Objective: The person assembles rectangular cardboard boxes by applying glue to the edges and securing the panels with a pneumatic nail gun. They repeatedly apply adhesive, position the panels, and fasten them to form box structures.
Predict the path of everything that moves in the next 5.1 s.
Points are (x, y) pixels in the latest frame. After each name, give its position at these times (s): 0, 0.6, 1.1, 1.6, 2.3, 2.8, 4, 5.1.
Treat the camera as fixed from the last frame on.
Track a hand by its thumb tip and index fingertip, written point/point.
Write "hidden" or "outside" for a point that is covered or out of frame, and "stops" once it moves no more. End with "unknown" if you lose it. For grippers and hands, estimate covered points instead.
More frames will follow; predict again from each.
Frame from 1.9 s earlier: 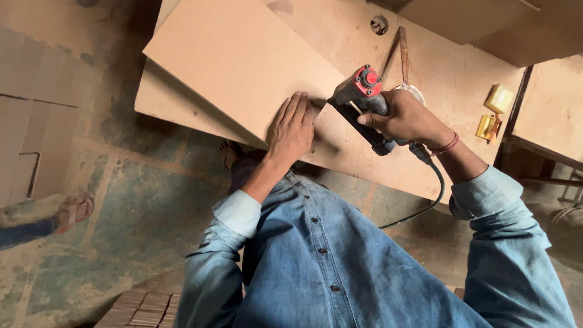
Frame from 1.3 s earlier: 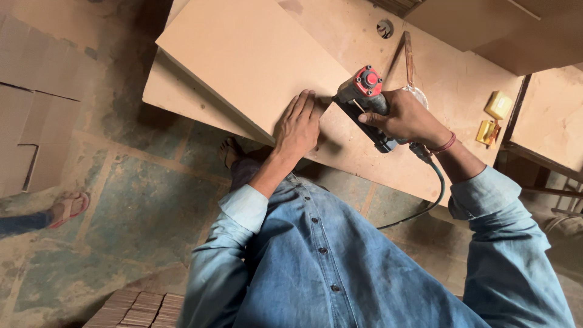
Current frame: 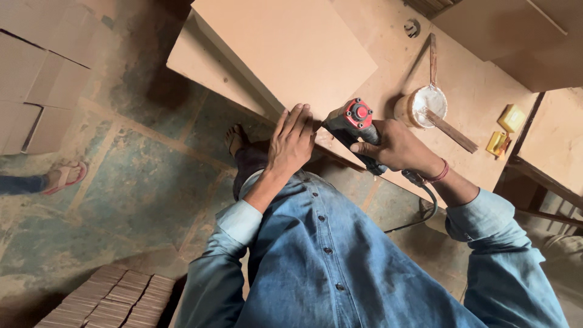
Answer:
rectangular cardboard box: (284, 53) (286, 42) (241, 41) (281, 47) (264, 35) (264, 40) (285, 40) (277, 40)
red and gray pneumatic nail gun: (355, 132) (383, 129) (381, 157) (398, 172) (413, 79) (403, 81) (390, 109) (375, 133)
left hand: (313, 132)/(310, 118) (316, 130)/(302, 104) (170, 6)/outside (290, 4)/outside (344, 91)/(346, 71) (343, 95)/(339, 75) (330, 128)/(325, 105) (272, 95)/(261, 65)
right hand: (351, 150)/(369, 145) (377, 141)/(384, 139) (373, 163)/(378, 174) (392, 174)/(397, 187) (403, 88)/(413, 95) (397, 97)/(405, 101) (385, 127)/(400, 121) (370, 147)/(379, 147)

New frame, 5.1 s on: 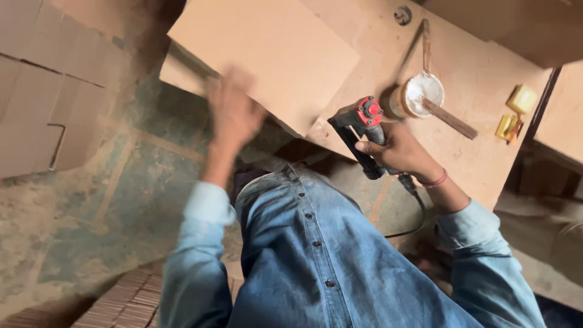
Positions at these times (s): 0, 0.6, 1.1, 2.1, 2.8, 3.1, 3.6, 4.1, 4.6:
rectangular cardboard box: (264, 53) (267, 66) (282, 70) (288, 70) (289, 67) (287, 67) (281, 64) (279, 63) (289, 68)
red and gray pneumatic nail gun: (363, 132) (339, 152) (386, 141) (347, 135) (299, 132) (295, 133) (242, 130) (235, 128) (307, 148)
left hand: (264, 104)/(251, 77) (218, 107)/(185, 85) (327, 126)/(328, 113) (296, 122)/(300, 113) (262, 124)/(260, 111) (260, 125)/(256, 110) (231, 123)/(232, 109) (230, 124)/(231, 110) (228, 98)/(207, 80)
right hand: (358, 146)/(367, 145) (327, 163)/(334, 163) (378, 149)/(387, 163) (347, 149)/(357, 159) (306, 147)/(324, 157) (302, 147)/(319, 157) (260, 147)/(279, 153) (255, 147)/(276, 152) (319, 156)/(324, 165)

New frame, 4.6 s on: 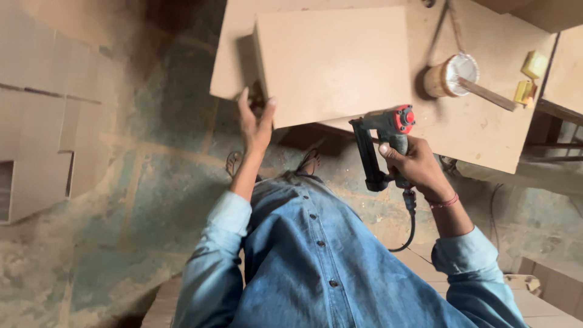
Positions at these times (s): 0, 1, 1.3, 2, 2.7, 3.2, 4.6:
rectangular cardboard box: (332, 64) (360, 60) (358, 131) (325, 103) (315, 97) (290, 84) (316, 63)
red and gray pneumatic nail gun: (386, 143) (479, 127) (473, 128) stops
flat wooden glue stick: (486, 94) (486, 94) (486, 94) (470, 93) (471, 102) (412, 95) (403, 119)
left hand: (274, 102)/(246, 86) (335, 152)/(291, 108) (302, 167)/(338, 161) (276, 135)/(262, 117) (259, 131)/(251, 106) (229, 108)/(214, 95) (322, 121)/(313, 119)
right hand: (381, 147)/(384, 154) (468, 120)/(457, 127) (493, 117)/(493, 118) (464, 103)/(467, 99) (471, 113)/(470, 108) (411, 112)/(405, 105) (395, 130)/(397, 115)

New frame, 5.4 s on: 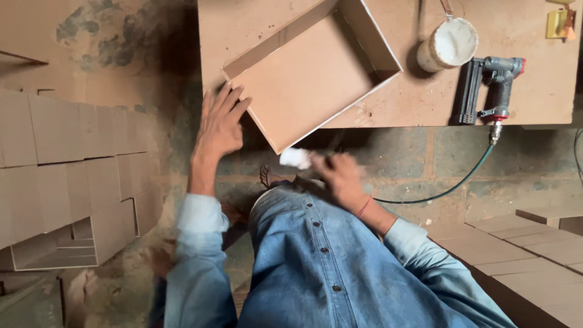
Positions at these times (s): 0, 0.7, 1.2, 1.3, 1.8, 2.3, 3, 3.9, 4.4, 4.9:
rectangular cardboard box: (312, 71) (298, 64) (299, 66) (300, 65) (308, 74) (320, 71) (323, 71) (306, 69) (309, 65) (314, 67)
flat wooden glue stick: (312, 162) (393, 124) (377, 131) (379, 130) (401, 133) (362, 135) (327, 146) (491, 40) stops
left hand: (238, 126)/(247, 100) (329, 124)/(328, 119) (262, 123)/(271, 100) (266, 122)/(267, 96) (343, 122)/(328, 119) (272, 112)/(266, 106) (246, 120)/(243, 116) (237, 89)/(230, 86) (235, 147)/(227, 148) (291, 112)/(250, 74)
right hand: (322, 169)/(316, 153) (388, 133)/(394, 115) (374, 146)/(373, 126) (376, 139)/(379, 126) (393, 146)/(402, 128) (363, 151)/(364, 131) (334, 167)/(328, 142) outside outside (557, 2)/(552, 2)

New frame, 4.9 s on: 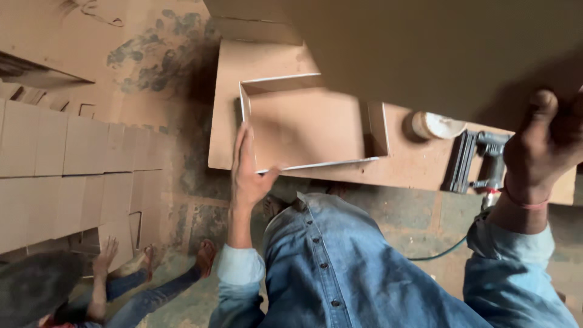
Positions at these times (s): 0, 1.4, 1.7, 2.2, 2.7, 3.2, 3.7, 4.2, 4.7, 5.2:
rectangular cardboard box: (313, 123) (315, 123) (312, 125) (301, 122) (288, 121) (300, 120) (309, 120) (311, 121) (317, 118) (321, 118)
red and gray pneumatic nail gun: (475, 160) (475, 160) (475, 160) (475, 160) (472, 164) (457, 187) (397, 187) (394, 186) (347, 188) (333, 189)
flat rectangular cardboard panel: (437, 53) (313, 121) (311, 123) (306, 121) (292, 119) (303, 119) (307, 121) (308, 121) (310, 120) (313, 120)
left hand: (282, 164)/(248, 129) (272, 174)/(249, 148) (267, 177)/(250, 155) (256, 173)/(242, 152) (245, 175)/(234, 157) (257, 173)/(242, 154) (267, 172)/(251, 151) (269, 172)/(253, 151) (271, 171)/(256, 151) (272, 172)/(258, 150)
right hand: (528, 104)/(522, 103) (395, 157)/(399, 146) (388, 167)/(389, 161) (383, 165)/(382, 160) (473, 165)/(491, 167) (457, 182)/(452, 187) (405, 186)/(411, 196) (400, 187)/(407, 195) (361, 190)/(368, 193) (352, 194)/(360, 195)

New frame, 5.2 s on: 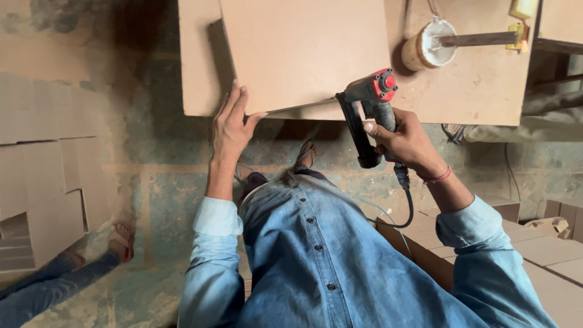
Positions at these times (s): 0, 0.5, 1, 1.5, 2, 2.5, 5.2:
red and gray pneumatic nail gun: (370, 111) (330, 118) (301, 124) (272, 130) (303, 127) (411, 102) (450, 41)
left hand: (261, 114)/(244, 88) (262, 115)/(247, 89) (252, 120)/(249, 88) (247, 126)/(251, 88) (241, 127)/(248, 89) (257, 96)/(229, 75) unknown
right hand: (365, 125)/(370, 127) (329, 132)/(338, 133) (306, 140)/(315, 139) (283, 145)/(291, 139) (310, 140)/(316, 140) (397, 114)/(402, 111) (440, 68)/(440, 61)

